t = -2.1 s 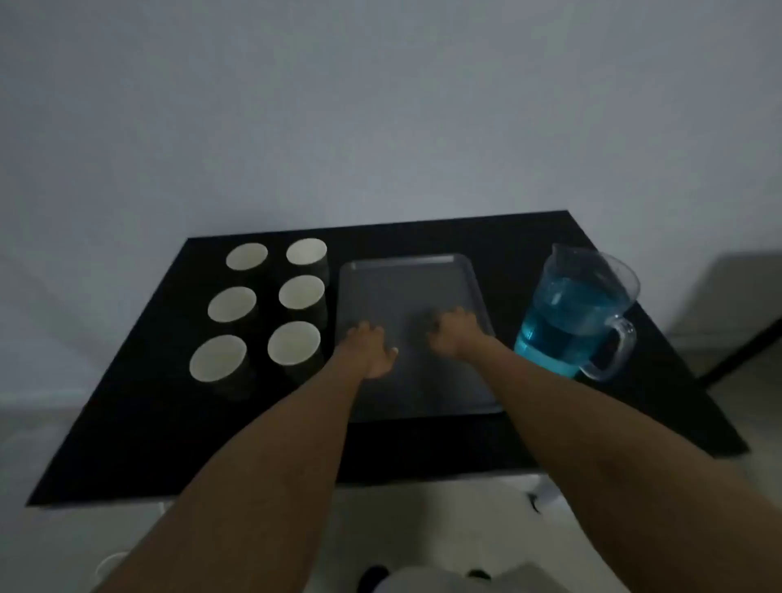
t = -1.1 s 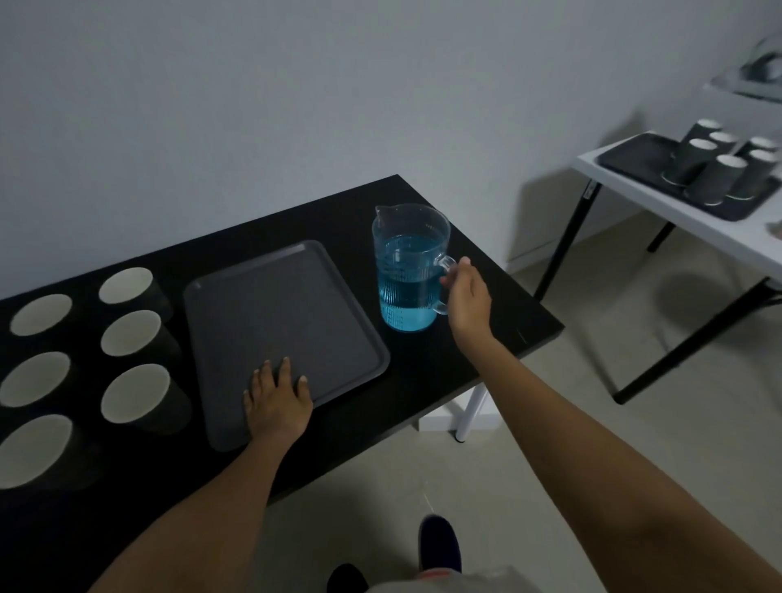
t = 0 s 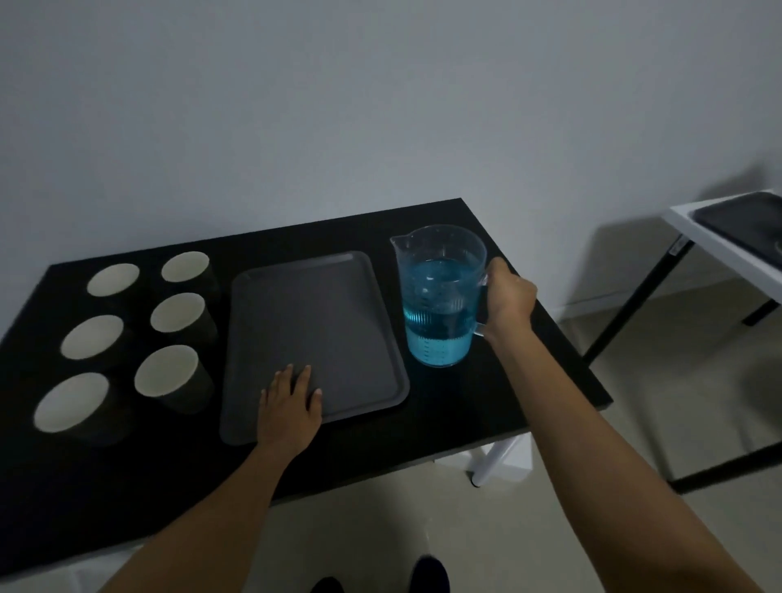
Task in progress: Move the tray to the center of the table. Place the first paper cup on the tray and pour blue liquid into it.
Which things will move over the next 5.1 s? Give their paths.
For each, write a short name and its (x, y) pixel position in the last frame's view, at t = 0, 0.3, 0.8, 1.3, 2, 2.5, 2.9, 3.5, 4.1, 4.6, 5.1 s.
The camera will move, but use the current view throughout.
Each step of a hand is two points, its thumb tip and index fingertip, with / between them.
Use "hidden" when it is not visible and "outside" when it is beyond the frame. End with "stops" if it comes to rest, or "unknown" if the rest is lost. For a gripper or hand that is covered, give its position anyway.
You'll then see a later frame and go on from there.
clear plastic measuring pitcher: (440, 297) (401, 278) (327, 277) (311, 284) (349, 282) (357, 286) (356, 290) (355, 284) stops
dark paper cup with white inside: (174, 378) (174, 378) (174, 378) (165, 376) (267, 315) (274, 321) (275, 319) (273, 323) stops
left hand: (316, 390)/(303, 365) (290, 387)/(271, 381) (219, 382)/(129, 407) (204, 378)/(146, 385) (291, 338)/(254, 309) (294, 348)/(268, 314) (295, 347)/(271, 312) (294, 351)/(270, 317) stops
right hand: (489, 272)/(486, 281) (442, 251)/(445, 254) (363, 243)/(365, 245) (345, 246)/(344, 248) (368, 227)/(370, 237) (357, 224)/(369, 238) (352, 229)/(363, 246) (344, 225)/(359, 244) (346, 221)/(361, 236) (342, 219)/(358, 236) (337, 220)/(353, 240)

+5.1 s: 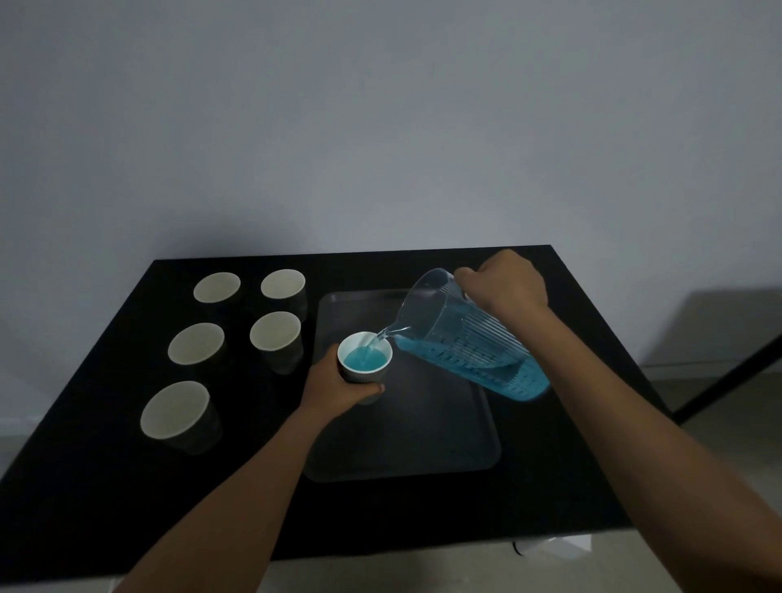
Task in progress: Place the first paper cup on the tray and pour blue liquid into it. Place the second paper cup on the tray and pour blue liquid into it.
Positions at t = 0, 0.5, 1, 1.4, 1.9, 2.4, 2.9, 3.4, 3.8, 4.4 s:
clear plastic measuring pitcher: (467, 336) (465, 336) (450, 321) (444, 305) (444, 305) (442, 314) (424, 331) (425, 330) (458, 327) (502, 339)
dark paper cup with white inside: (364, 359) (362, 354) (360, 331) (351, 301) stops
dark paper cup with white inside: (277, 340) (277, 340) (277, 340) (277, 340) (277, 340) (277, 340) (277, 340) (281, 327) (366, 342) (408, 352)
left hand: (382, 391)/(357, 351) (382, 384)/(356, 345) (377, 356)/(350, 323) (369, 320)/(339, 295) (369, 313)/(334, 294) (353, 352)/(333, 352) (315, 343)/(241, 345) (312, 323)/(260, 322) (391, 354)/(353, 333) (424, 378)/(398, 338)
right hand: (463, 269)/(480, 293) (473, 268)/(487, 290) (488, 284)/(498, 294) (485, 278)/(493, 286) (482, 280)/(487, 288) (481, 284)/(489, 291) (465, 296)/(470, 304) (466, 295)/(473, 302) (494, 280)/(504, 293) (512, 275)/(527, 296)

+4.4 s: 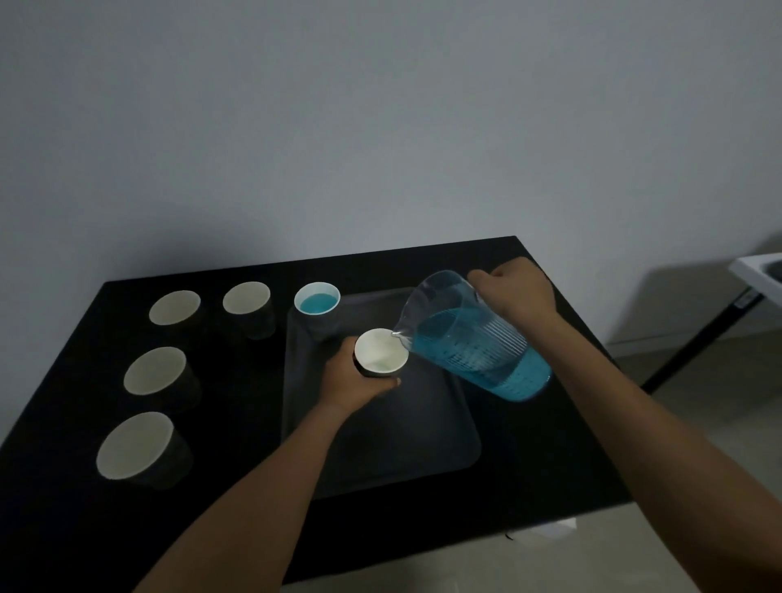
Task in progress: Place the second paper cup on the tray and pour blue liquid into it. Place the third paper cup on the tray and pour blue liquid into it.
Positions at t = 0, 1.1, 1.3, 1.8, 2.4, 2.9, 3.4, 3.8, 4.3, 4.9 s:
clear plastic measuring pitcher: (472, 337) (472, 335) (472, 332) (472, 331) (472, 330) (472, 328) (479, 316) (485, 304) (484, 304) (442, 307)
dark paper cup with white inside: (381, 357) (379, 357) (378, 356) (377, 357) (376, 356) (377, 355) (385, 327) (395, 304) (398, 294) (395, 295)
left hand: (399, 383)/(370, 344) (399, 381)/(371, 347) (400, 380)/(371, 346) (398, 381)/(370, 349) (397, 379)/(368, 348) (398, 377)/(369, 345) (405, 348)/(376, 320) (414, 319)/(385, 295) (415, 308)/(384, 287) (346, 349)/(338, 335)
right hand: (476, 272)/(493, 294) (468, 270)/(484, 295) (469, 267)/(486, 291) (468, 264)/(484, 291) (465, 262)/(483, 287) (467, 260)/(483, 285) (510, 261)/(518, 278) (528, 274)/(526, 278) (529, 279)/(537, 287) (481, 273)/(490, 280)

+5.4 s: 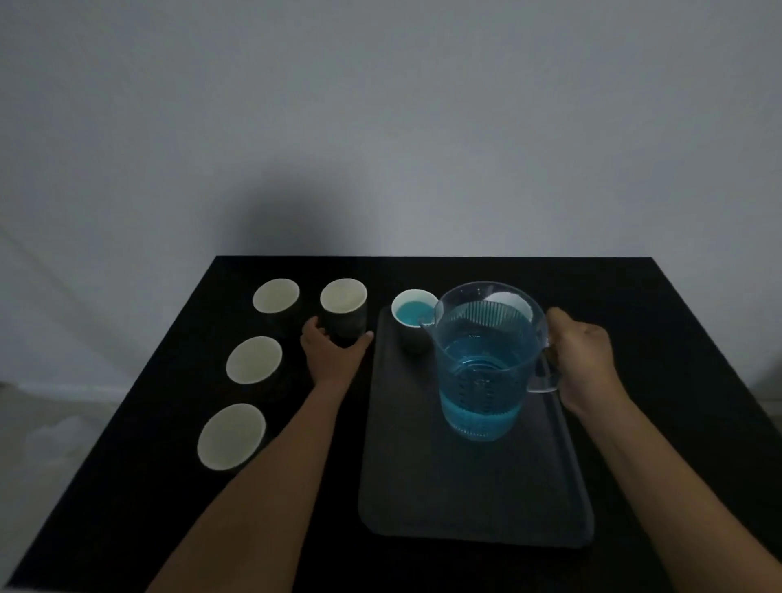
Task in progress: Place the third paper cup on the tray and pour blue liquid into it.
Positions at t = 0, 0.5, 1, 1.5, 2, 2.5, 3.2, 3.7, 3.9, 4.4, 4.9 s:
clear plastic measuring pitcher: (486, 361) (470, 360) (468, 367) (531, 399) (597, 411) (596, 408) (590, 404) (586, 393) (583, 391) (587, 384) (590, 383)
dark paper cup with white inside: (345, 306) (345, 300) (338, 326) (411, 379) (466, 403) (469, 401) (463, 405) stops
left hand: (371, 333)/(318, 317) (369, 308)/(325, 291) (364, 333)/(320, 318) (438, 393)/(393, 364) (485, 429)/(449, 380) (488, 428)/(453, 378) (481, 430)/(446, 381) (478, 429)/(444, 379) (477, 427)/(442, 379) stops
right hand: (540, 318)/(549, 335) (522, 323)/(522, 337) (522, 324)/(519, 334) (577, 338)/(593, 358) (611, 327)/(636, 364) (595, 321)/(618, 359) (580, 317)/(604, 352) (574, 309)/(598, 342) (571, 309)/(592, 335) (575, 301)/(597, 328) (572, 298)/(597, 327)

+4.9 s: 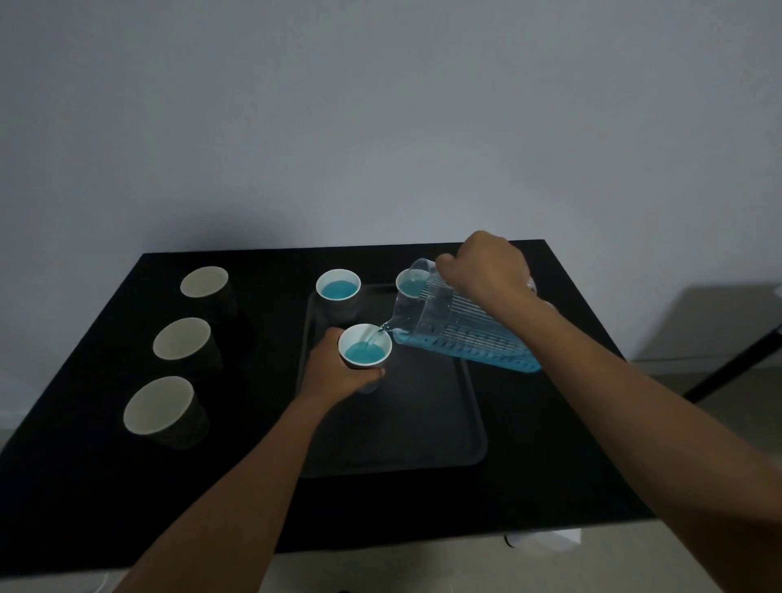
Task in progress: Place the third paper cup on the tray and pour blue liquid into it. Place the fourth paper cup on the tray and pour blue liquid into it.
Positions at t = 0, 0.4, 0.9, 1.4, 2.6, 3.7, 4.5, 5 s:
clear plastic measuring pitcher: (463, 320) (460, 319) (446, 321) (433, 327) (383, 362) (348, 383) (480, 376) (516, 361)
dark paper cup with white inside: (365, 351) (361, 354) (353, 350) (334, 342) stops
dark paper cup with white inside: (166, 412) (166, 412) (166, 412) (166, 412) (166, 412) (200, 404) (375, 388) (404, 377)
left hand: (384, 374)/(355, 339) (380, 376)/(351, 341) (373, 372)/(344, 339) (355, 358)/(318, 328) (269, 413)/(232, 443) (234, 399)/(168, 409) (407, 400)/(355, 376) (432, 401)/(387, 363)
right hand: (446, 254)/(465, 274) (441, 251)/(462, 271) (442, 253)/(459, 275) (472, 280)/(479, 294) (415, 301)/(416, 302) (385, 326)/(386, 333) (522, 320)/(540, 337) (528, 290)/(547, 318)

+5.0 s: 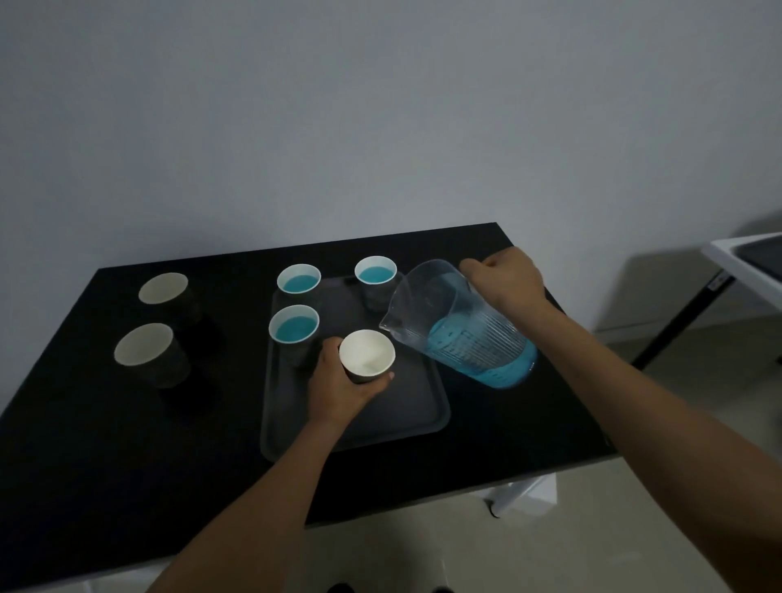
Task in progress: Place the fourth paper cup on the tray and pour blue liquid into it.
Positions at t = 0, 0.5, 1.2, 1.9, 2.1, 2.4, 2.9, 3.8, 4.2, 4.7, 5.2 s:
clear plastic measuring pitcher: (461, 326) (453, 322) (450, 316) (451, 307) (452, 305) (452, 301) (454, 299) (447, 301) (453, 307) (457, 300) (464, 301)
dark paper cup with white inside: (367, 358) (363, 355) (362, 352) (363, 348) (362, 348) (362, 347) (365, 344) (366, 340) (368, 332) (377, 309) (385, 315)
left hand: (394, 376)/(349, 346) (390, 371)/(346, 344) (387, 369)/(346, 344) (389, 364)/(348, 340) (389, 364)/(347, 340) (389, 362)/(346, 341) (392, 358)/(351, 337) (392, 354)/(354, 333) (393, 345)/(354, 323) (402, 319)/(364, 300) (409, 330)/(371, 306)
right hand: (466, 261)/(483, 284) (441, 260)/(458, 284) (434, 256)/(450, 278) (430, 249)/(448, 272) (431, 247)/(449, 269) (430, 244)/(450, 266) (430, 241)/(450, 264) (433, 242)/(449, 265) (462, 251)/(472, 271) (495, 263)/(507, 274) (503, 265)/(508, 275)

